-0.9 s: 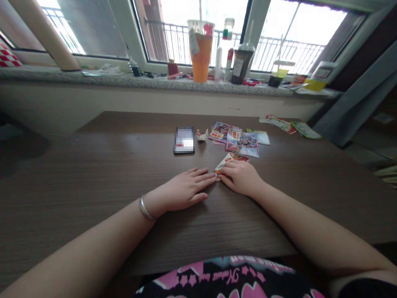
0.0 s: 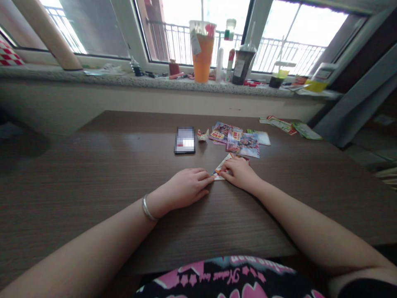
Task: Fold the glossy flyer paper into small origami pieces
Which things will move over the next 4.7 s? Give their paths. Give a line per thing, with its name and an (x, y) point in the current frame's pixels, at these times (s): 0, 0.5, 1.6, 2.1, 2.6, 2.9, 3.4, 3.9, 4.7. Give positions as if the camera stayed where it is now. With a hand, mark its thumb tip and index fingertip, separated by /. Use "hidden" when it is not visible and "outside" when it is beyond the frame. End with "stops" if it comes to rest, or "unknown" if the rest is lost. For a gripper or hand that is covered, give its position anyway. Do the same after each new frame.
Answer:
folded glossy flyer paper: (223, 166) (221, 167) (222, 168) (221, 167) (218, 166) (217, 166) (218, 166) (218, 166) (210, 162)
left hand: (208, 191)/(216, 181) (209, 190)/(212, 183) (201, 185)/(210, 185) (206, 184)/(216, 181) (210, 186)/(212, 184) (212, 183)/(215, 178) stops
right hand: (219, 173)/(223, 174) (217, 173)/(222, 174) (220, 173)/(225, 174) (216, 177)/(222, 178) (221, 173)/(221, 157) (221, 171)/(222, 153) (226, 165)/(225, 164) (226, 163)/(227, 165) (217, 182)/(211, 184)

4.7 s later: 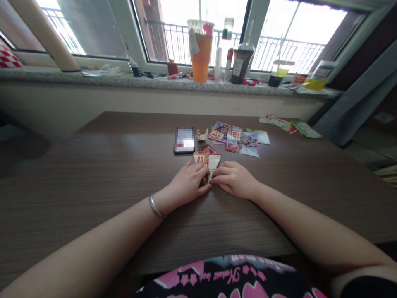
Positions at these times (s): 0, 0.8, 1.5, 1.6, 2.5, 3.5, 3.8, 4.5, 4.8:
folded glossy flyer paper: (208, 163) (208, 164) (208, 165) (208, 165) (211, 165) (212, 166) (213, 167) (214, 173) (214, 176)
left hand: (211, 184)/(208, 179) (210, 187)/(211, 175) (210, 189)/(213, 179) (210, 189)/(213, 179) (209, 191)/(210, 168) (214, 195)/(219, 173) (213, 197)/(220, 178) (210, 197)/(221, 188) (210, 192)/(217, 183)
right hand: (216, 184)/(210, 185) (221, 175)/(214, 176) (226, 169)/(218, 166) (226, 168)/(218, 164) (222, 170)/(224, 154) (220, 172)/(225, 150) (223, 167)/(224, 156) (229, 163)/(226, 158) (220, 171)/(215, 163)

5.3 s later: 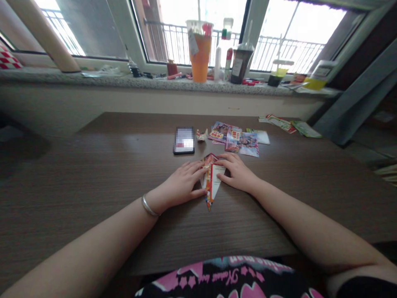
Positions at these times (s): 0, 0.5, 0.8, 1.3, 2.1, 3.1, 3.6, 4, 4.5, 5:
left hand: (208, 192)/(211, 170) (204, 187)/(205, 163) (203, 187)/(205, 161) (196, 179)/(198, 179) (204, 193)/(213, 182) (202, 189)/(206, 188) (207, 194)/(220, 187) (207, 195)/(221, 190) (208, 196)/(222, 187) (210, 202)/(223, 186)
right hand: (217, 175)/(214, 164) (225, 164)/(223, 167) (227, 169)/(226, 172) (225, 184)/(219, 174) (221, 183)/(216, 167) (229, 175)/(222, 173) (225, 179)/(222, 178) (224, 175)/(223, 173) (226, 168)/(226, 169) (227, 166)/(226, 167)

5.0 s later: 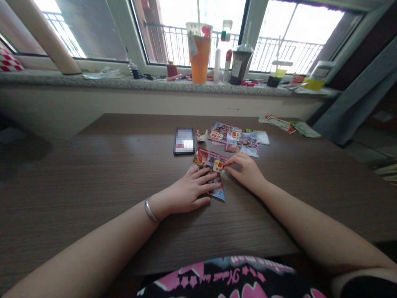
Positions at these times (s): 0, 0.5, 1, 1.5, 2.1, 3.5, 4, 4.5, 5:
left hand: (210, 201)/(223, 186) (210, 200)/(221, 183) (208, 194)/(211, 172) (202, 186)/(209, 161) (204, 184)/(212, 159) (206, 180)/(209, 158) (203, 177)/(203, 151) (203, 174)/(204, 153) (207, 175)/(209, 160)
right hand: (226, 166)/(225, 167) (227, 166)/(226, 161) (227, 167)/(227, 161) (226, 167)/(228, 158) (222, 176)/(220, 166) (224, 169)/(230, 164) (223, 178)/(225, 168) (219, 175)/(218, 169) (220, 173)/(218, 170)

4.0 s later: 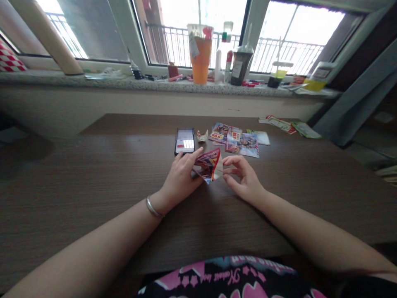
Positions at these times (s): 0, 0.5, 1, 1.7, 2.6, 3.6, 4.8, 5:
left hand: (204, 176)/(204, 150) (204, 173)/(204, 152) (208, 173)/(209, 159) (208, 171)/(208, 167) (207, 172)/(210, 171) (206, 172)/(207, 172) (209, 174)/(208, 175) (205, 170)/(202, 174)
right hand: (223, 177)/(225, 167) (219, 173)/(218, 168) (220, 172)/(218, 169) (224, 169)/(220, 170) (220, 172)/(216, 172) (223, 171)/(221, 169) (219, 169)/(217, 171) (214, 168)/(213, 171)

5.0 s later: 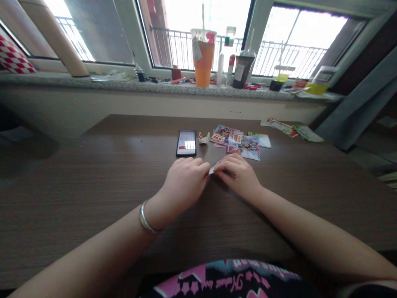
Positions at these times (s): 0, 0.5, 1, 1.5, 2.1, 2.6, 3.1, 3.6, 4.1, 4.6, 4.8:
folded glossy flyer paper: (214, 168) (220, 165) (218, 164) (219, 161) (217, 159) stops
left hand: (208, 173)/(205, 177) (216, 166)/(213, 170) (216, 167)/(216, 168) (216, 165)/(217, 167) (213, 165)/(213, 168) (217, 165)/(214, 168) (218, 165)/(215, 168) (218, 164)/(216, 168) (217, 166)/(215, 169) (208, 158)/(209, 157) (205, 157)/(207, 155)
right hand: (216, 171)/(215, 174) (226, 164)/(224, 162) (222, 164)/(221, 166) (223, 165)/(221, 166) (223, 163)/(221, 165) (221, 165)/(220, 166) (225, 162)/(224, 164) (223, 163)/(222, 165) (223, 163)/(223, 165) stops

